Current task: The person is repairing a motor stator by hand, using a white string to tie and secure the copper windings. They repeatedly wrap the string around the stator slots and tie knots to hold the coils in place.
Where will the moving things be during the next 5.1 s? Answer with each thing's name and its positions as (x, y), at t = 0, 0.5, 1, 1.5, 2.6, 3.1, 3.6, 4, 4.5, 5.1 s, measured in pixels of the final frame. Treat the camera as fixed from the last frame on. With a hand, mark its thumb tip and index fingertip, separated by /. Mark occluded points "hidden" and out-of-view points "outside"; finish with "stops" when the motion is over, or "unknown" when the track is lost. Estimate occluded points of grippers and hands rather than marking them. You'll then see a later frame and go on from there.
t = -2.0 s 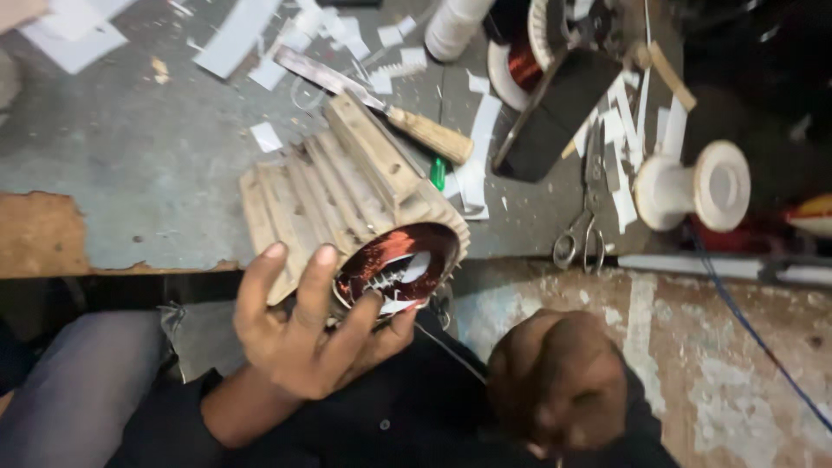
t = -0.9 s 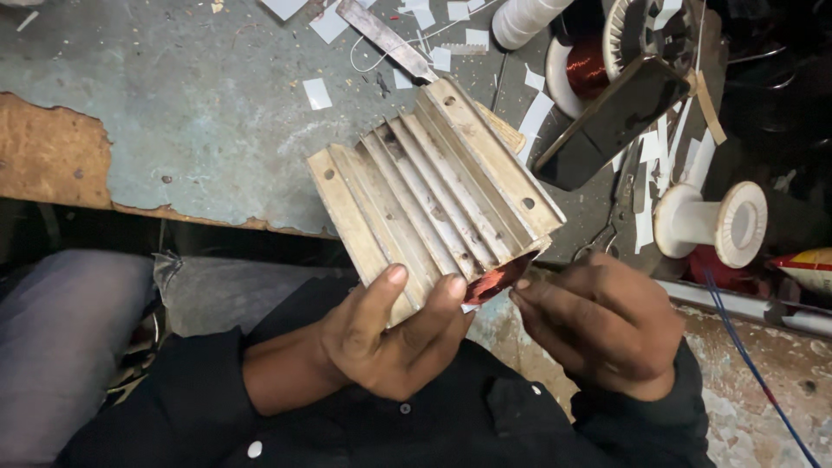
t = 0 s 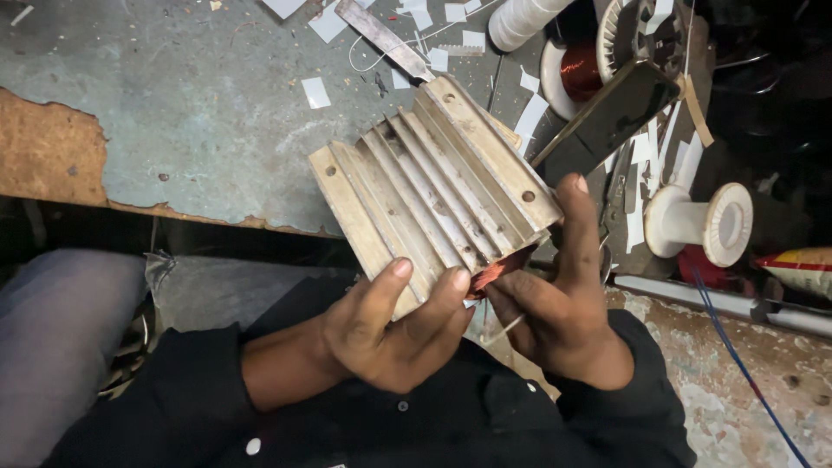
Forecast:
white binding string: (503, 331) (541, 334) (505, 305) (504, 364) (560, 355) (557, 347) (543, 344) (533, 341) (522, 342) (510, 344)
left hand: (453, 302)/(446, 285) (445, 309)/(447, 281) (444, 305)/(446, 277) (447, 303)/(450, 279) (447, 295)/(446, 280) (451, 294)/(452, 276) (454, 300)/(457, 272) (447, 295)/(453, 271) (448, 293)/(456, 273) (447, 298)/(459, 278)
right hand: (480, 284)/(495, 268) (494, 281)/(504, 275) (517, 301)/(520, 300) (509, 341)/(492, 307) (530, 334)/(512, 306) (499, 280)/(501, 283) (484, 287)/(494, 285) (494, 273)/(509, 276) (500, 274)/(510, 270) (483, 283)/(496, 273)

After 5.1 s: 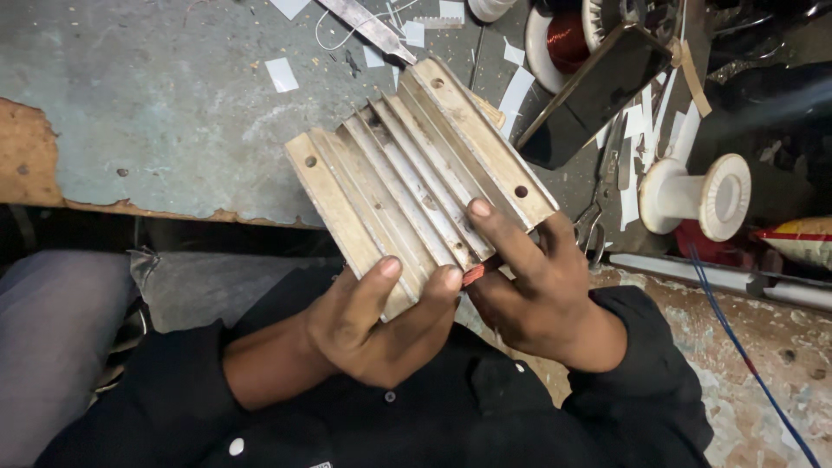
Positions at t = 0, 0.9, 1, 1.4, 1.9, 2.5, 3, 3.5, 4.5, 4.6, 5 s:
finned motor stator with copper windings: (421, 185) (416, 185) (418, 187) (417, 186) (421, 186) (419, 185) (422, 187) (419, 183) (427, 191) (431, 194) (431, 205)
white binding string: (498, 338) (504, 326) (504, 329) (504, 335) (487, 328) (499, 338) (476, 329) (457, 293) (482, 276) (489, 274) (420, 300)
left hand: (431, 295)/(442, 273) (436, 296)/(438, 271) (432, 296)/(438, 272) (426, 292)/(438, 267) (434, 300)/(440, 273) (438, 296)/(437, 276) (435, 300)/(436, 283) (437, 295)/(436, 279) (466, 295)/(435, 286) (465, 296)/(437, 289) (462, 296)/(423, 288)
right hand: (469, 276)/(482, 265) (473, 277)/(476, 265) (472, 281)/(478, 265) (476, 279)/(479, 269) (466, 278)/(477, 269) (471, 293)/(480, 280) (456, 285)/(470, 270) (451, 283)/(463, 270) (455, 333)/(474, 323) (466, 353)/(482, 342) (480, 305)/(466, 313)

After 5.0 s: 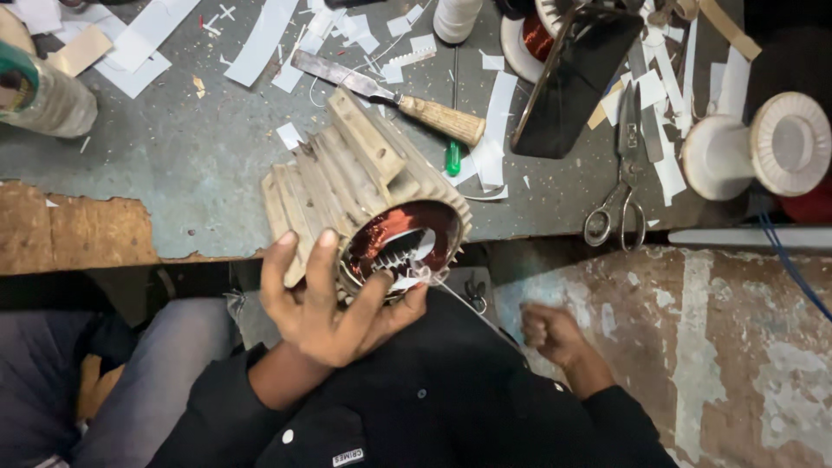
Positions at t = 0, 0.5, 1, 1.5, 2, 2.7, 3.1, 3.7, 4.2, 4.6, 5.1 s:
finned motor stator with copper windings: (367, 203) (358, 210) (349, 215) (352, 204) (357, 176) (329, 159) (326, 154) (325, 155) (373, 208) (381, 222) (377, 206)
white binding string: (465, 303) (421, 292) (405, 284) (411, 277) (421, 259) (373, 219) (363, 207) (363, 206) (407, 297) (530, 294) (461, 321)
left hand: (415, 277)/(369, 271) (404, 285)/(363, 282) (398, 292)/(392, 291) (391, 299)/(402, 282) (422, 272)/(385, 220) (378, 276)/(335, 187) (384, 218)/(339, 186) (320, 207)/(301, 153) (364, 270)/(343, 229) (378, 291)/(358, 263) (382, 284)/(360, 257)
right hand: (527, 301)/(516, 312) (475, 329)/(445, 315) (498, 323)/(483, 336) (495, 312)/(493, 330) (507, 318)/(489, 325) (355, 116)/(358, 170) (328, 145)/(359, 177) (387, 120)/(395, 159) (473, 272)/(457, 279) (572, 312)/(555, 320) (544, 327)/(538, 325)

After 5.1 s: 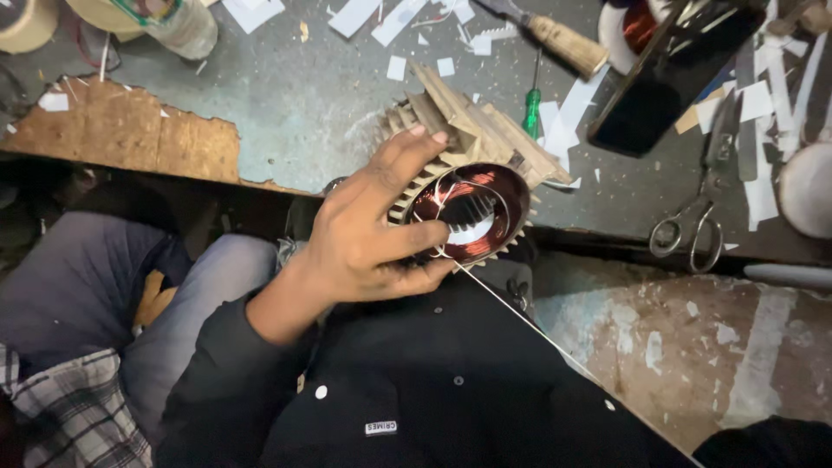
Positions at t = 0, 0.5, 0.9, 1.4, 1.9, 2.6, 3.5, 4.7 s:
finned motor stator with copper windings: (462, 179) (458, 172) (451, 162) (448, 160) (448, 156) (456, 174) (455, 182) (449, 188)
white binding string: (520, 316) (517, 267) (459, 237) (458, 246) (488, 227) (452, 248) (424, 232) (432, 236)
left hand: (451, 258)/(436, 225) (455, 257)/(433, 235) (457, 256)/(445, 233) (454, 248)/(442, 222) (450, 252)/(444, 213) (455, 248)/(432, 176) (448, 250)/(427, 181) (431, 264)/(423, 209)
right hand: (612, 339)/(605, 336) (589, 302)/(599, 291) (553, 261)/(558, 249) (525, 261)/(532, 247) (513, 255)/(523, 242) (463, 236)/(466, 216) (457, 244)/(463, 223) (449, 243)/(458, 236)

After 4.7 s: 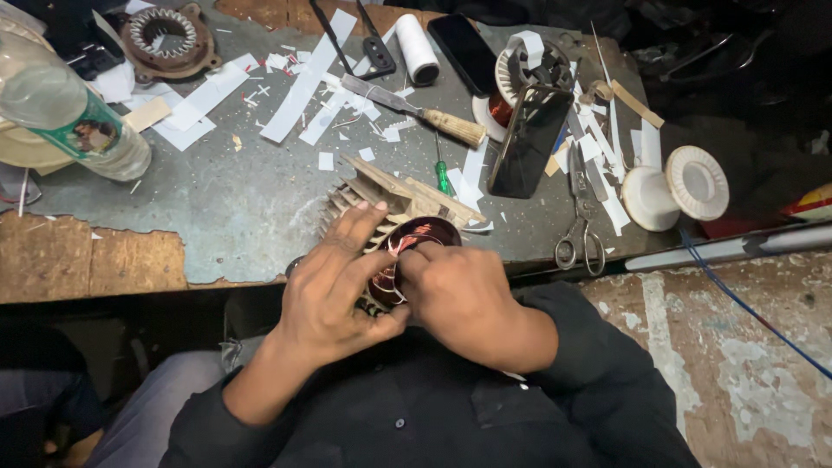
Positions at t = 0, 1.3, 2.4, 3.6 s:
white binding string: (394, 279) (407, 288) (418, 299) (432, 301)
left hand: (400, 300)/(388, 252) (406, 296)/(385, 253) (417, 291)/(389, 255) (421, 297)/(396, 260)
right hand: (409, 282)/(416, 274) (429, 304)/(423, 282) (476, 325)/(476, 311) (489, 374)/(485, 363)

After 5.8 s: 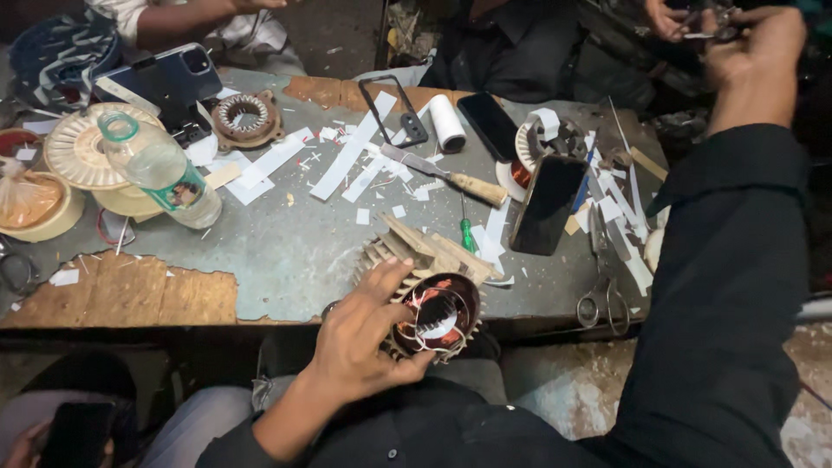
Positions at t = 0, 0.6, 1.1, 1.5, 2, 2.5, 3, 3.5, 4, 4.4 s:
white binding string: (439, 343) (433, 339) (431, 338) (429, 328) (423, 324) (423, 322) (440, 337) (444, 339) (433, 337) (446, 342)

